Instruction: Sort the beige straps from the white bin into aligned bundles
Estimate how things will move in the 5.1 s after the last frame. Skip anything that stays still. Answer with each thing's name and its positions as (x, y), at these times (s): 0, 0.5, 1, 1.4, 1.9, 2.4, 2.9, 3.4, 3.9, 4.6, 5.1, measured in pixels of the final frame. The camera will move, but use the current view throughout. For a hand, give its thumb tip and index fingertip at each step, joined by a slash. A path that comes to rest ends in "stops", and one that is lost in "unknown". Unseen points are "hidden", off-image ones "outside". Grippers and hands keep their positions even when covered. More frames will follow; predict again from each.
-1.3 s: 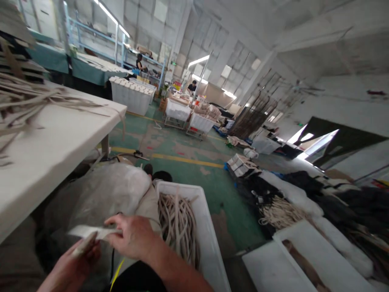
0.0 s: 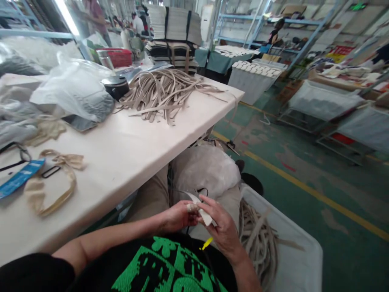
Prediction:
single beige strap: (202, 213) (221, 221) (196, 221) (232, 206) (247, 220) (311, 246) hidden hidden hidden hidden hidden
left hand: (200, 207)/(200, 210) (194, 191)/(201, 199) (202, 187)/(206, 189) (219, 210)/(221, 215) (231, 232)/(229, 235) (204, 209)/(206, 199) (182, 187)/(184, 180) (151, 168)/(155, 162) (154, 170)/(157, 163) (202, 197)/(203, 211) (204, 199)/(203, 202)

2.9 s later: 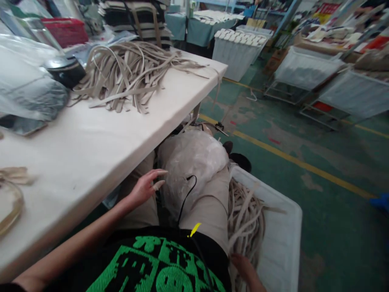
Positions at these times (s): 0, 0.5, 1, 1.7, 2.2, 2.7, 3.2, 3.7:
translucent white plastic strip: hidden hidden hidden (190, 191) (185, 187) (182, 180) (180, 183) (177, 173)
left hand: (164, 181)/(167, 173) (121, 168)/(126, 160) (125, 169)/(130, 161) (185, 190)/(189, 202) (185, 193)/(186, 194) (172, 191)/(177, 194) (174, 193)/(177, 195) (176, 193)/(181, 175)
right hand: (234, 250)/(235, 255) (214, 177)/(212, 177) (189, 166)/(190, 167) (187, 203)/(183, 208) (192, 192)/(182, 191) (191, 152)/(187, 157) (181, 166)/(181, 169) (170, 166)/(171, 171)

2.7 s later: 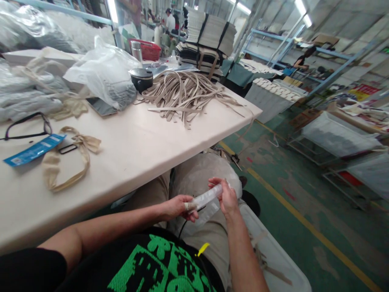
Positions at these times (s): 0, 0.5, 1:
translucent white plastic strip: (207, 199) (203, 201) (203, 190)
left hand: (200, 206)/(198, 210) (199, 208)/(196, 211) (200, 209)/(204, 194)
right hand: (223, 177)/(214, 179) (209, 186)/(204, 188) (200, 182)/(196, 186)

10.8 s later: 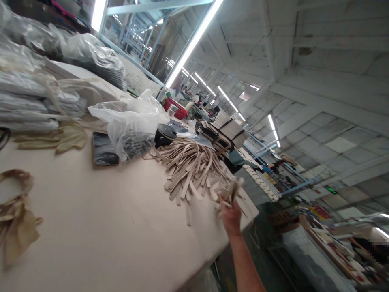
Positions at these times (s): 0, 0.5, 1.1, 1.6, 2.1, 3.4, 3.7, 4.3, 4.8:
bundle of beige straps: (230, 195) (233, 286) hidden hidden outside outside outside outside outside

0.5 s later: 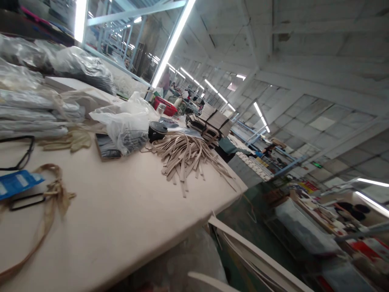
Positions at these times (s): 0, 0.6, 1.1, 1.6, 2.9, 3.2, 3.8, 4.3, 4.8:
bundle of beige straps: (217, 225) outside outside outside outside outside outside outside outside

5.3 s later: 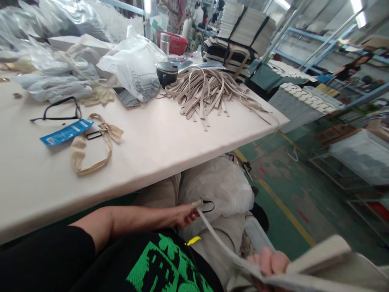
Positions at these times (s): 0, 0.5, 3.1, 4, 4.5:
bundle of beige straps: (304, 268) (267, 242) outside outside (237, 232)
left hand: (204, 198)/(198, 214) (218, 209)/(215, 213) (196, 197)/(196, 206) (192, 196)/(197, 200) (203, 197)/(212, 202)
right hand: (269, 254)/(264, 265) (250, 239)/(242, 234) outside outside (222, 225)/(215, 226)

